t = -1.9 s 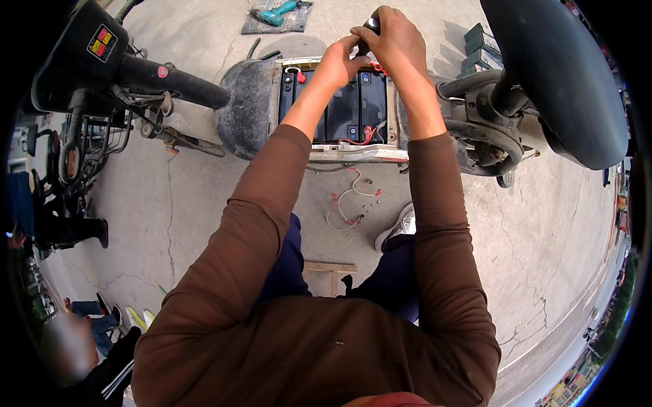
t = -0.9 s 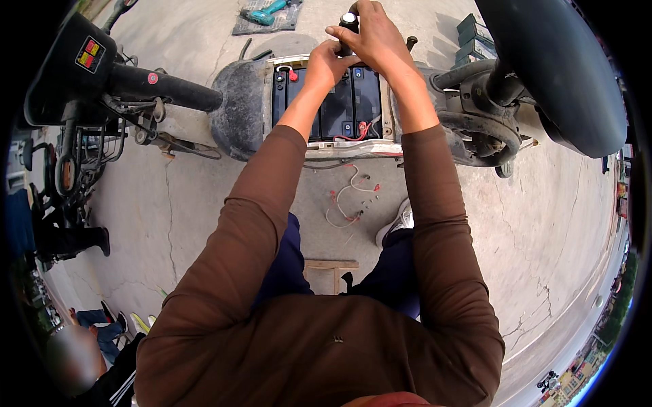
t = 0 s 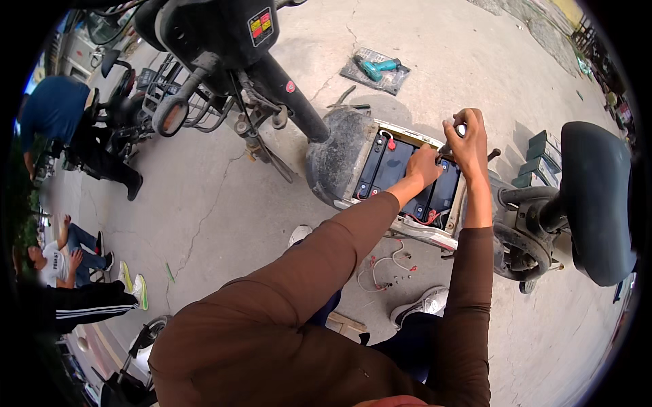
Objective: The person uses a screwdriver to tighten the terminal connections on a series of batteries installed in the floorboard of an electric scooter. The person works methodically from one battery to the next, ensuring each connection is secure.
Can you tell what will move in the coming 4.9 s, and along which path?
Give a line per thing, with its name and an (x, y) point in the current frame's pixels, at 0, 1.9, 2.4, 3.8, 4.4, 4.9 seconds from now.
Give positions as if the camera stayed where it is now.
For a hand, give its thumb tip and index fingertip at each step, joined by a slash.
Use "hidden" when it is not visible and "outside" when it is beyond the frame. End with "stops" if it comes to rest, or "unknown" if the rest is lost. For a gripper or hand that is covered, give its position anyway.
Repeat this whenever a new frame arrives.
black-handled screwdriver: (449, 146) (452, 140) (456, 147) (384, 288) (396, 292) hidden
white jumper wire with red terminal caps: hidden hidden hidden hidden (444, 168) (449, 153)
left hand: (438, 166)/(436, 159) (448, 176)/(449, 159) (443, 179)/(444, 162) (405, 178)/(409, 176) (432, 160)/(438, 158) (447, 161)/(447, 158)
right hand: (448, 124)/(460, 126) (458, 111)/(456, 102) (461, 118)/(458, 118) (396, 282)/(398, 281) (404, 260)/(404, 261) (479, 168)/(481, 166)

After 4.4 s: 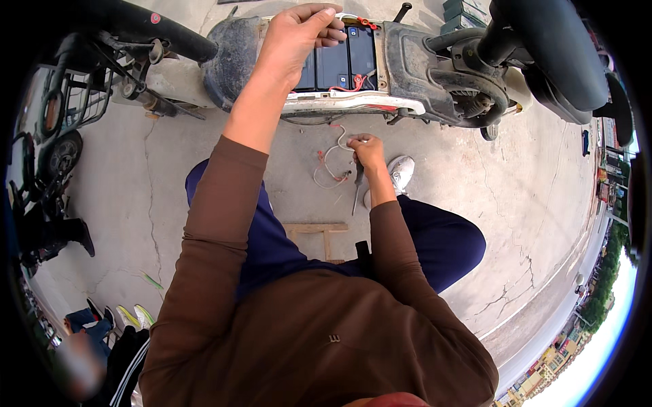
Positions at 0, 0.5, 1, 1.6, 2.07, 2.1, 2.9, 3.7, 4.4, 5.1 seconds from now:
black-handled screwdriver: (359, 175) hidden hidden hidden hidden hidden hidden hidden hidden (397, 8)
left hand: (335, 14)/(343, 13) (358, 28)/(358, 26) (363, 21)/(369, 26) (368, 21)/(369, 22) (366, 30)/(367, 32) (366, 30)/(366, 32) (364, 32)/(365, 36) stops
right hand: (352, 139)/(353, 140) (396, 20)/(398, 19) (384, 24)/(386, 22) (385, 24)/(388, 21) (373, 29)/(376, 27) (372, 29)/(375, 27) (366, 37)/(371, 32) (368, 36)/(372, 33) (368, 36)/(370, 35) outside

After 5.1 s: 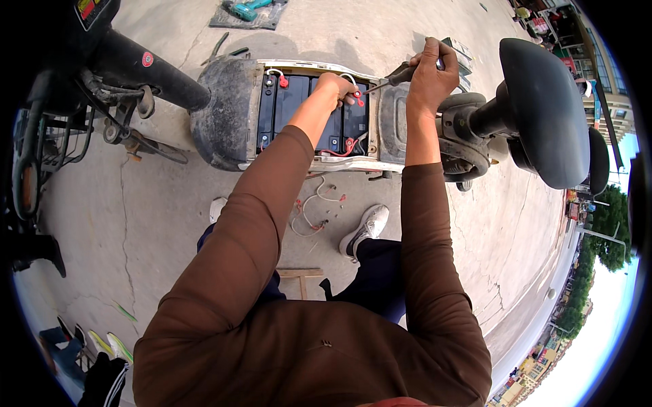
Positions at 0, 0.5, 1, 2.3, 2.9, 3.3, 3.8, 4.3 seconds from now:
right hand: (431, 39)/(427, 44) (420, 38)/(417, 42) (425, 42)/(421, 45) (416, 59)/(424, 64) (420, 58)/(427, 67) (422, 56)/(430, 69) (419, 54)/(427, 66) (399, 60)/(412, 58)

